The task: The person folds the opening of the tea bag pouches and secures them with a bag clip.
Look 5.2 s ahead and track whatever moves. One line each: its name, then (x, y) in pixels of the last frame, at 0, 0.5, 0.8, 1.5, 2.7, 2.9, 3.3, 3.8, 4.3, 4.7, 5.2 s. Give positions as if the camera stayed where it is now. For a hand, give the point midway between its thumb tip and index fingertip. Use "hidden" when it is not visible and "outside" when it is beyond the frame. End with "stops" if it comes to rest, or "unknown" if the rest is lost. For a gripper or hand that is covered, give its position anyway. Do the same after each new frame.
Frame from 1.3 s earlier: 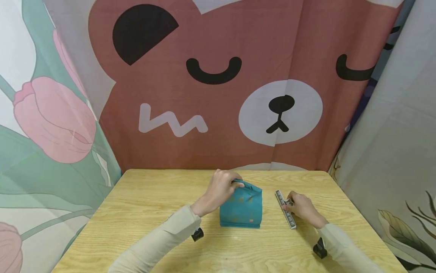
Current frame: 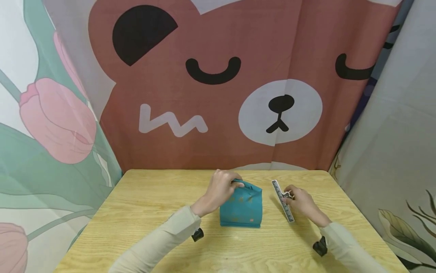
piano-key patterned bag clip: (283, 200) (282, 197) (281, 194) (279, 192) (280, 187) (279, 187) (278, 188) (270, 188) (264, 189) (261, 188) (257, 187)
right hand: (286, 196) (286, 193) (285, 191) (283, 189) (285, 186) (286, 185) (285, 186) (278, 185) (271, 187) (267, 187) (262, 186)

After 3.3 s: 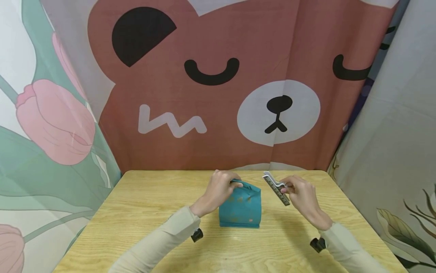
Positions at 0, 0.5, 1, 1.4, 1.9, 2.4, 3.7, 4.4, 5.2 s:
piano-key patterned bag clip: (277, 188) (269, 188) (263, 189) (260, 189) (256, 188) (256, 188) (253, 185) stops
left hand: (245, 184) (245, 184) (245, 184) (245, 184) (245, 183) (242, 179) (240, 179) (237, 176) (236, 177)
right hand: (284, 186) (277, 185) (270, 187) (266, 187) (261, 186) (260, 184) (260, 182) stops

